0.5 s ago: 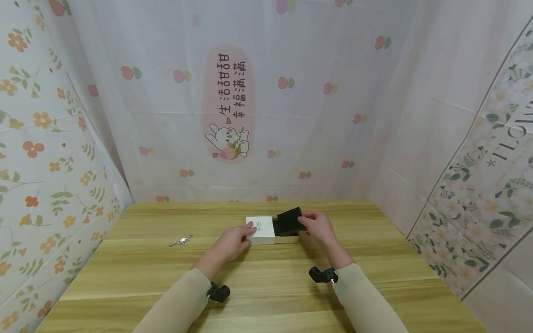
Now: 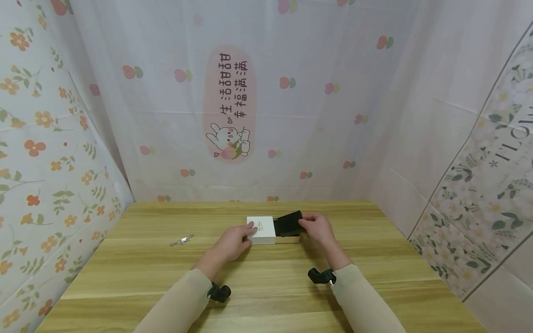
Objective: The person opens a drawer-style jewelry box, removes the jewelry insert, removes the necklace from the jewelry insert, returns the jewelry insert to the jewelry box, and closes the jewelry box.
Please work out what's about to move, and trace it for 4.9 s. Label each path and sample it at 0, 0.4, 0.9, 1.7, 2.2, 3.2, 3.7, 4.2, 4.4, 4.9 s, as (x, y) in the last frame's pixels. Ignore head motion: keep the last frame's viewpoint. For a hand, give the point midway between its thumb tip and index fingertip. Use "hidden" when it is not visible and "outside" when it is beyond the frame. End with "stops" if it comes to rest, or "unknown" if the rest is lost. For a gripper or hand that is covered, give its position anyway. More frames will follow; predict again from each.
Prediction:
right hand: (304, 221) (304, 221) (297, 223) (295, 229) (299, 221) (302, 230) stops

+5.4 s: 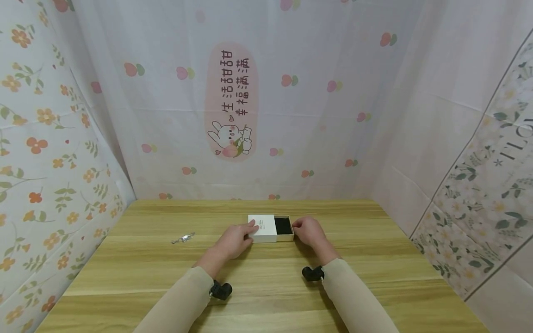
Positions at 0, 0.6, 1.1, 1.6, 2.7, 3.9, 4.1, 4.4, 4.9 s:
left hand: (258, 234) (258, 234) (258, 234) (258, 234) (258, 234) (258, 235) (259, 237) (264, 235) (278, 243)
right hand: (296, 229) (292, 229) (290, 229) (287, 229) (278, 231) (278, 230) (282, 232) (295, 231) (300, 231)

